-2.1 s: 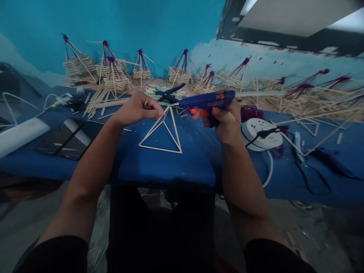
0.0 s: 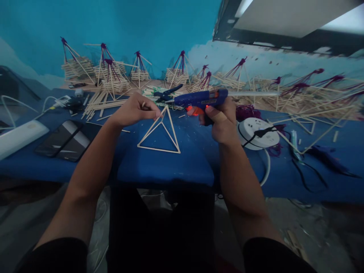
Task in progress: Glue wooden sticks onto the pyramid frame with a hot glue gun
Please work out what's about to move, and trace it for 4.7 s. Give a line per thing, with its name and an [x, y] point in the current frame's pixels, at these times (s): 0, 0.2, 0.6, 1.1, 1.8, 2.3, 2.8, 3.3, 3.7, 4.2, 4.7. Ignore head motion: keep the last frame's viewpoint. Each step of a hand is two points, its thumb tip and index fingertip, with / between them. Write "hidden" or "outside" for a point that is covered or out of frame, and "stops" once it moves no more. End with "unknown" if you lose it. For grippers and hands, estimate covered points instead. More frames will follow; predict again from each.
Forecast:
blue hot glue gun: [203, 99] [203, 99] [204, 101] [204, 100] [204, 103] [203, 99] [213, 93] [202, 124] [205, 126] [201, 126] [194, 125]
thin wooden stick: hidden hidden hidden hidden hidden hidden hidden [135, 98] [133, 103] [143, 97] [161, 88]
left hand: [162, 117]/[157, 118] [162, 116]/[158, 118] [162, 116]/[157, 117] [162, 115]/[157, 118] [162, 117]/[159, 117] [163, 117]/[158, 116] [160, 112]/[155, 113] [132, 71]/[146, 87] [119, 60]/[130, 81] [106, 56]/[126, 73] [142, 88]/[139, 89]
right hand: [204, 107]/[201, 102] [204, 107]/[200, 101] [206, 104]/[202, 102] [206, 105]/[204, 102] [206, 108]/[205, 103] [205, 104]/[204, 100] [215, 94]/[214, 99] [199, 124]/[200, 125] [210, 122]/[212, 128] [152, 116]/[157, 122] [181, 85]/[177, 82]

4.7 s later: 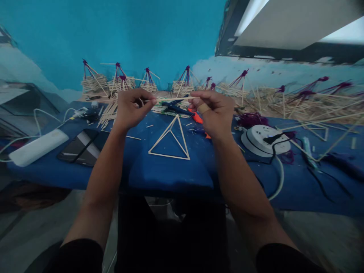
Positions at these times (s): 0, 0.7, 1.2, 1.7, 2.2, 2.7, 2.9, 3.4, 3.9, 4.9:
thin wooden stick: [173, 99] [171, 106] [168, 112] stops
left hand: [155, 100]/[152, 101] [157, 109]/[166, 103] [165, 115]/[163, 111] [162, 114]/[160, 112] [164, 114]/[160, 112] [165, 116]/[165, 113] [165, 117]/[167, 113] [165, 118]/[174, 114] stops
right hand: [191, 97]/[187, 94] [182, 110]/[183, 109] [181, 114]/[182, 115] [180, 114]/[181, 115] [179, 115]/[180, 117] [179, 115]/[180, 116] [180, 115]/[180, 116] [180, 116]/[180, 117] stops

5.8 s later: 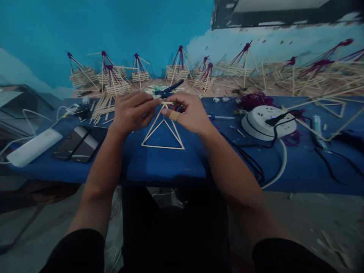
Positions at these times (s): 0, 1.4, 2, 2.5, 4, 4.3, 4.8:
thin wooden stick: [156, 102] [156, 101] [156, 102] [153, 101] [148, 101] [144, 103] [140, 100]
left hand: [155, 110]/[161, 103] [156, 109]/[160, 104] [158, 110]/[157, 107] [149, 103]/[147, 100] [130, 94]/[132, 99] [125, 91]/[133, 97] [128, 102]/[131, 98]
right hand: [156, 114]/[164, 108] [165, 102]/[172, 106] [167, 104]/[171, 108] [166, 103]/[171, 107] [170, 95]/[171, 105] [165, 101]/[170, 105] [168, 104]/[170, 105]

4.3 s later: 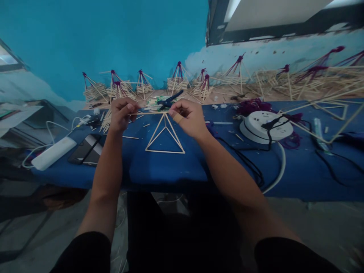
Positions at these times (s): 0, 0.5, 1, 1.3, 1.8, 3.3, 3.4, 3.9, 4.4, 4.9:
left hand: [132, 104]/[138, 109] [134, 113]/[137, 109] [155, 119]/[155, 110] [157, 115]/[155, 111] stops
right hand: [166, 111]/[171, 114] [168, 113]/[170, 115] [167, 113]/[170, 114] [167, 113]/[169, 114] [165, 112]/[164, 109] [163, 115]/[161, 115] [163, 114]/[161, 114] [168, 111]/[165, 109] [168, 107]/[168, 111] [170, 105]/[170, 103]

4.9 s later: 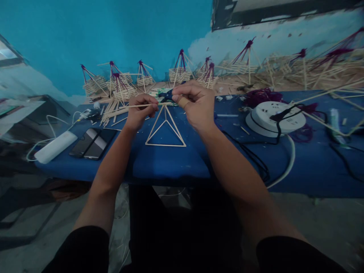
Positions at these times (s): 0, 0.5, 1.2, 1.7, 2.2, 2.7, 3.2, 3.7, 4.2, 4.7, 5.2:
left hand: [158, 105]/[156, 104] [158, 106]/[157, 104] [158, 106]/[157, 104] [158, 106]/[156, 104] [158, 105]/[157, 104] [159, 105]/[158, 104] [160, 108]/[157, 104] [163, 111]/[157, 104] stops
right hand: [170, 96]/[170, 93] [169, 96]/[168, 96] [175, 116]/[175, 111] [168, 108]/[169, 103] [170, 101]/[169, 102] [161, 110]/[170, 105] stops

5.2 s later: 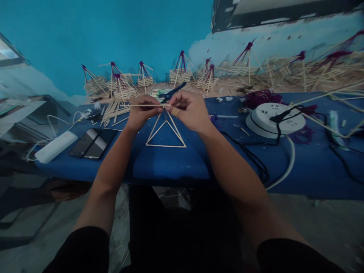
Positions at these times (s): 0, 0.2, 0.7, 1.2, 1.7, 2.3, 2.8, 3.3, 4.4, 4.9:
left hand: [163, 112]/[157, 105] [162, 112]/[157, 105] [159, 105]/[156, 105] stops
right hand: [160, 109]/[170, 107] [160, 109]/[170, 106] [161, 109]/[166, 103] [160, 108]/[161, 105] [164, 108]/[160, 105] [163, 108]/[161, 105] [165, 108]/[162, 106] [167, 105]/[167, 105] [164, 112]/[168, 110] [170, 101]/[172, 101]

